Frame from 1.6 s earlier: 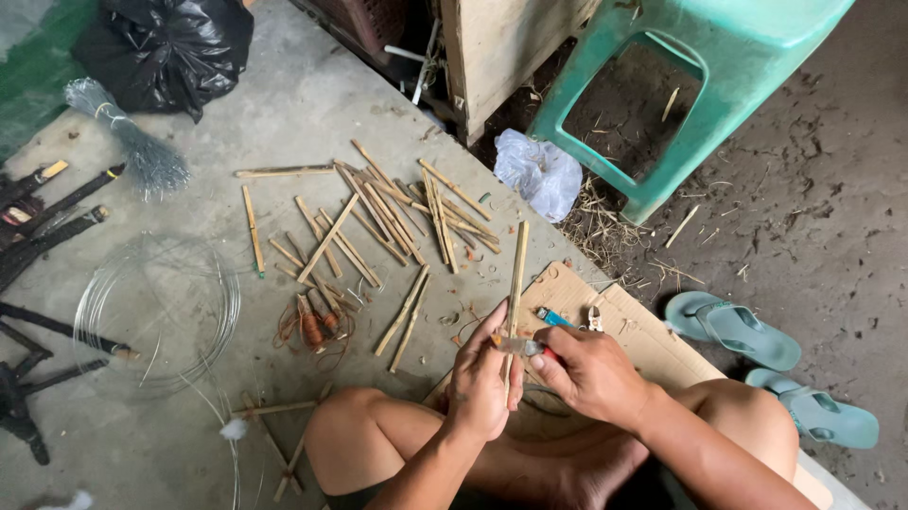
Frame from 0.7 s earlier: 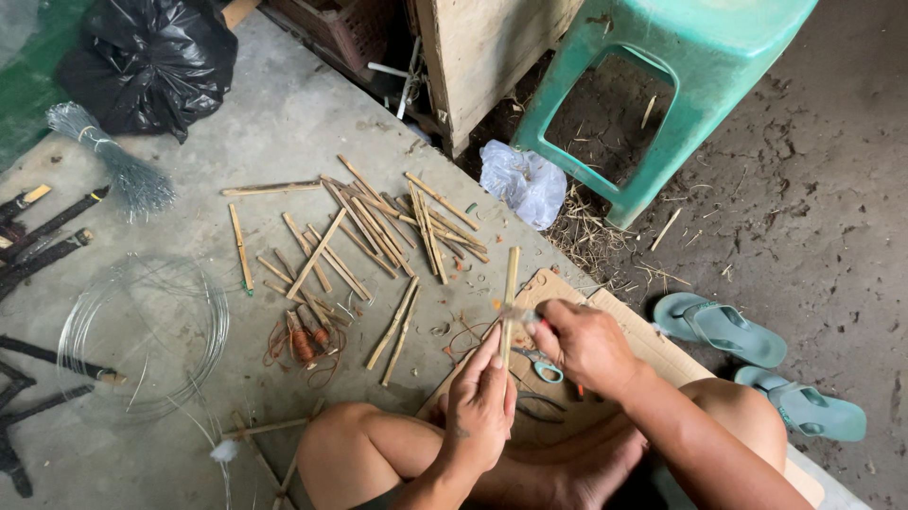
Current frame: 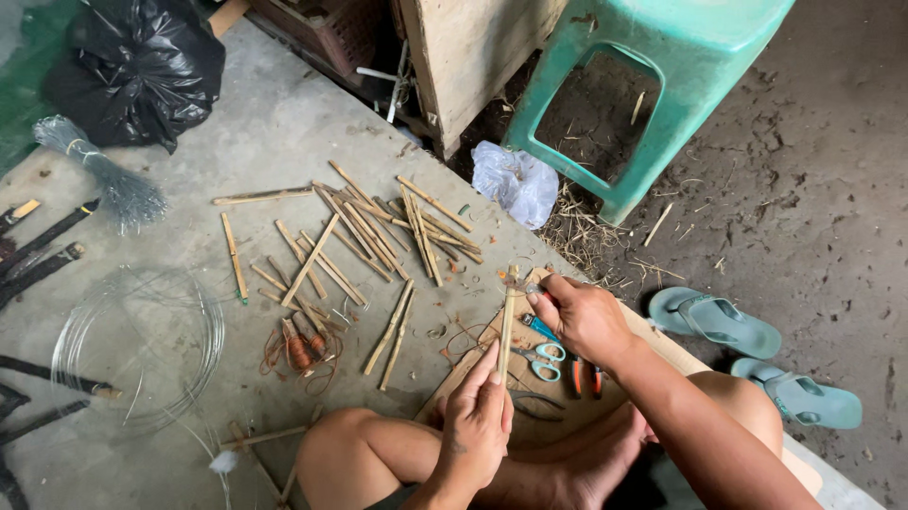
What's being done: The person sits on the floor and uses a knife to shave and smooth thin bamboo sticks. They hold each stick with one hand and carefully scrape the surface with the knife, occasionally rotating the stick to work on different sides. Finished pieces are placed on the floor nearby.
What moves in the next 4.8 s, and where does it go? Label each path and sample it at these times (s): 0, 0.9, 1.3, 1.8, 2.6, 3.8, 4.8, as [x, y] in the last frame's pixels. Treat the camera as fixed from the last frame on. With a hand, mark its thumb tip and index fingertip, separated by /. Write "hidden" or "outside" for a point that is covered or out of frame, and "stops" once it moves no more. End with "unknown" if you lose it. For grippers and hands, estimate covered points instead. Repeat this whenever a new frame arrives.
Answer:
red-handled utility knife: [533, 288] [567, 282] [533, 343] [534, 310] [516, 347] hidden [580, 293]
thin bamboo stick: [505, 340] [528, 350] [501, 328] [505, 344] [499, 335] [527, 353] [528, 358]
left hand: [495, 376]/[501, 346] [524, 397]/[529, 370] [493, 370]/[502, 338] [505, 388]/[507, 349] [499, 374]/[510, 359] [521, 398]/[528, 364] [523, 406]/[520, 365]
right hand: [533, 296]/[550, 298] [542, 289]/[541, 295] [527, 351]/[541, 341] [530, 324]/[555, 322] [508, 358]/[535, 349] [579, 261]/[595, 269] [550, 305]/[546, 304]

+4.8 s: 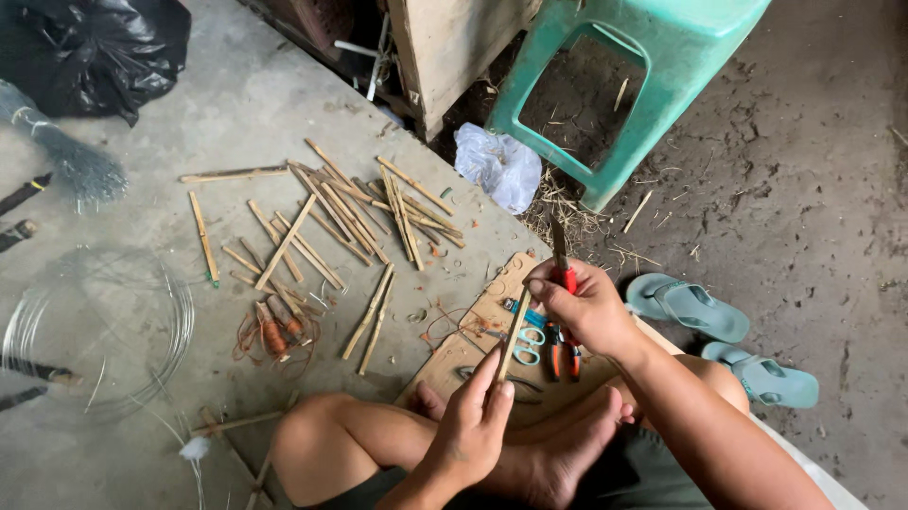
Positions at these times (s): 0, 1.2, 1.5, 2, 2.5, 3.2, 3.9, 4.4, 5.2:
red-handled utility knife: [565, 275] [581, 263] [587, 255] [518, 350] [499, 322] [514, 301] [530, 286] [541, 275] [547, 247]
thin bamboo stick: [512, 340] [500, 379] [493, 335] [454, 271] [484, 289] [498, 310] [512, 323] [500, 333] [515, 350]
left hand: [507, 388]/[505, 347] [500, 369]/[522, 349] [464, 362]/[510, 346] [462, 317]/[462, 290] [483, 339]/[500, 331] [491, 366]/[491, 335] [502, 381]/[507, 357] [497, 356]/[509, 324] [511, 394]/[511, 345]
right hand: [534, 286]/[531, 285] [563, 272]/[549, 267] [555, 266]/[553, 269] [488, 358]/[488, 351] [501, 339]/[515, 322] [518, 313]/[534, 302] [582, 235]/[577, 248] [524, 290]/[531, 273] [549, 254]/[561, 256]

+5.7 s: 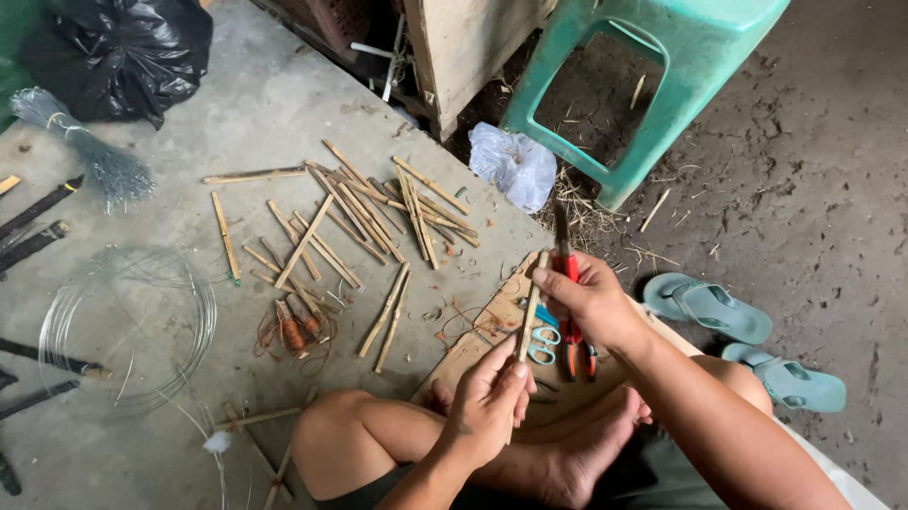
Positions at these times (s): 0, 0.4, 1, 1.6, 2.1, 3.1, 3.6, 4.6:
red-handled utility knife: [569, 264] [523, 330] [529, 302] [517, 314] [507, 325] [555, 261] [594, 273] [639, 272]
thin bamboo stick: [525, 337] [496, 296] [503, 317] [494, 305] [485, 297] [524, 336] [553, 338] [581, 327]
left hand: [523, 370]/[533, 332] [482, 342]/[493, 310] [496, 361]/[503, 323] [488, 351]/[497, 333] [476, 331]/[491, 334] [517, 366]/[528, 356] [547, 393]/[540, 398] [499, 398]/[472, 345]
right hand: [543, 275]/[548, 284] [519, 342]/[536, 332] [525, 312]/[541, 302] [565, 248]/[576, 256] [509, 339]/[522, 327] [525, 269]/[537, 287] [564, 276]/[569, 291] [615, 265]/[613, 273]

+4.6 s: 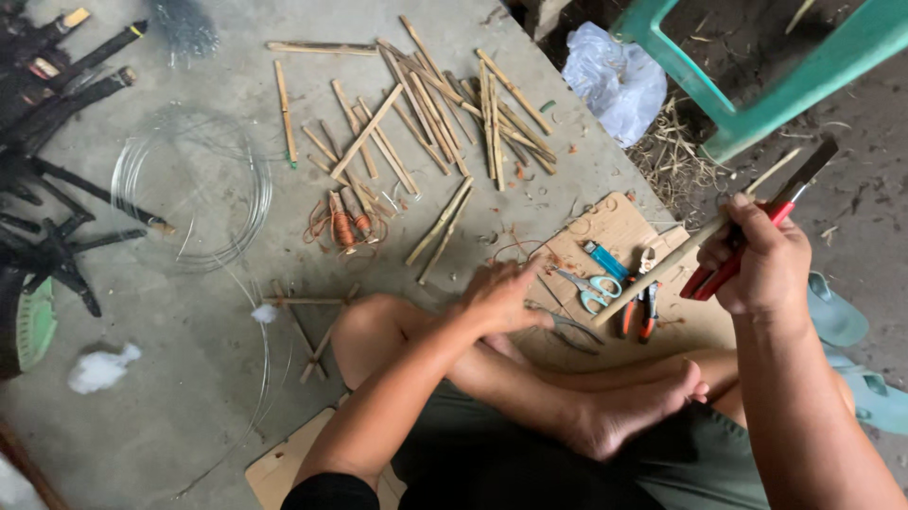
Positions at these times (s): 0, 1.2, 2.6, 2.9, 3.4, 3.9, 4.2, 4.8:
red-handled utility knife: [769, 215] [676, 199] [615, 257] [587, 236] [560, 244] [601, 204] [656, 144] [583, 210]
thin bamboo stick: [667, 265] [588, 240] [539, 195] [496, 172] [555, 248] [574, 261] [586, 280] [555, 266]
left hand: [546, 315]/[529, 256] [556, 295]/[551, 300] [539, 204]/[539, 172] [518, 206]/[535, 180] [537, 258]/[546, 268] [543, 267]/[563, 237] [553, 292]/[565, 292] [544, 280]/[553, 244]
right hand: [739, 201]/[732, 210] [646, 190]/[654, 193] [596, 239]/[589, 248] [572, 248]/[561, 248] [560, 260]/[579, 243] [596, 218]/[616, 207] [651, 160]/[668, 166] [582, 223]/[606, 227]

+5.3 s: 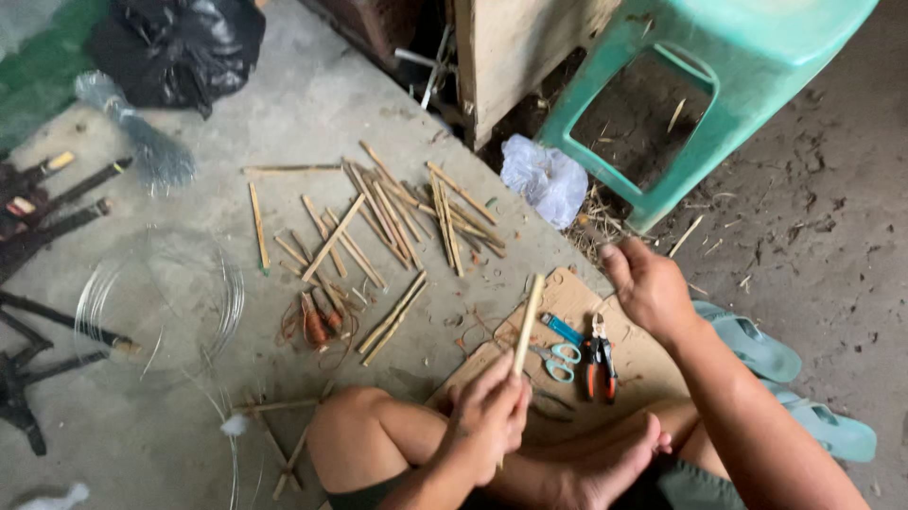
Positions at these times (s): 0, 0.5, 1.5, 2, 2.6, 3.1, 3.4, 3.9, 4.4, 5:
red-handled utility knife: [552, 291] [561, 285] [607, 297] [626, 303] [639, 285] [638, 288] [626, 291] [627, 296] [660, 255] [663, 275]
thin bamboo stick: [519, 354] [527, 352] [566, 377] [497, 272] [561, 233] [533, 257] stops
thin bamboo stick: [451, 229] [451, 229] [451, 229] [451, 229] [451, 229] [451, 229] [490, 194] [544, 178] [654, 261] [673, 307]
left hand: [522, 381]/[534, 364] [529, 369]/[537, 341] [548, 417]/[563, 381] [501, 289]/[498, 290] [570, 243]/[558, 240] [532, 199]/[519, 203] [513, 209]/[500, 222] [527, 212]/[527, 214] [603, 321]/[592, 312] [616, 343]/[607, 320]
right hand: [603, 248]/[612, 257] [555, 298]/[574, 298] [616, 246]/[625, 268] [637, 274]/[614, 286] [641, 263]/[624, 275] [639, 268]/[624, 280] [624, 274]/[611, 286] [620, 278]/[611, 289] [635, 258]/[627, 250] [632, 278]/[628, 274]

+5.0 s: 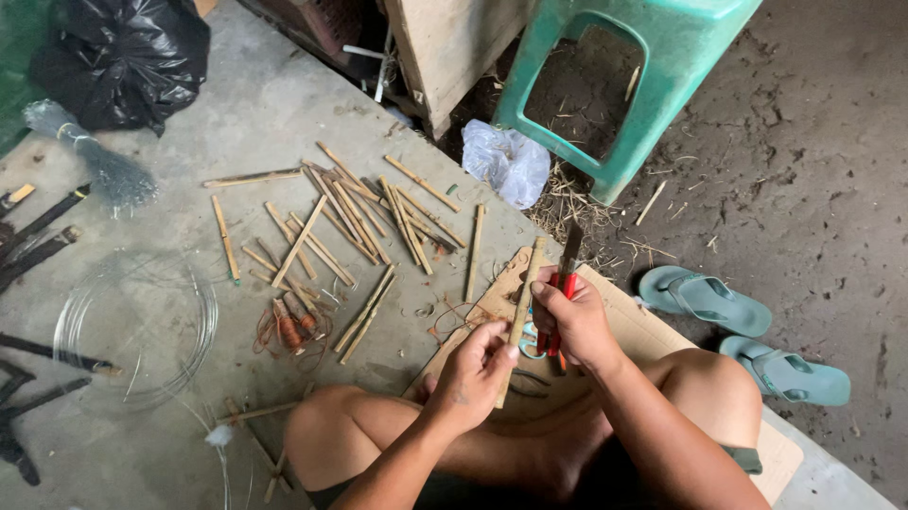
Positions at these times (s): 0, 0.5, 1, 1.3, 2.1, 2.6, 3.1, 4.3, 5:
red-handled utility knife: [566, 280] [521, 330] [529, 309] hidden hidden [502, 343] [512, 324] [504, 341] [566, 256]
thin bamboo stick: [521, 320] [507, 302] [507, 314] [517, 332] [531, 339] [495, 317] [498, 328] [498, 318] [547, 355]
left hand: [518, 352]/[514, 328] [500, 336]/[510, 334] [504, 347]/[514, 323] [506, 372]/[520, 350] [514, 388]/[529, 353] [481, 348]/[496, 352] [488, 355]/[502, 333] [483, 346]/[496, 357] [515, 381]/[527, 379]
right hand: [537, 285]/[534, 281] [514, 341]/[533, 333] [526, 310]/[545, 306] [597, 253]/[611, 268] [577, 253]/[588, 270] [499, 356]/[523, 347] [506, 338]/[532, 332] [505, 353]/[524, 341] [564, 264]/[578, 265]

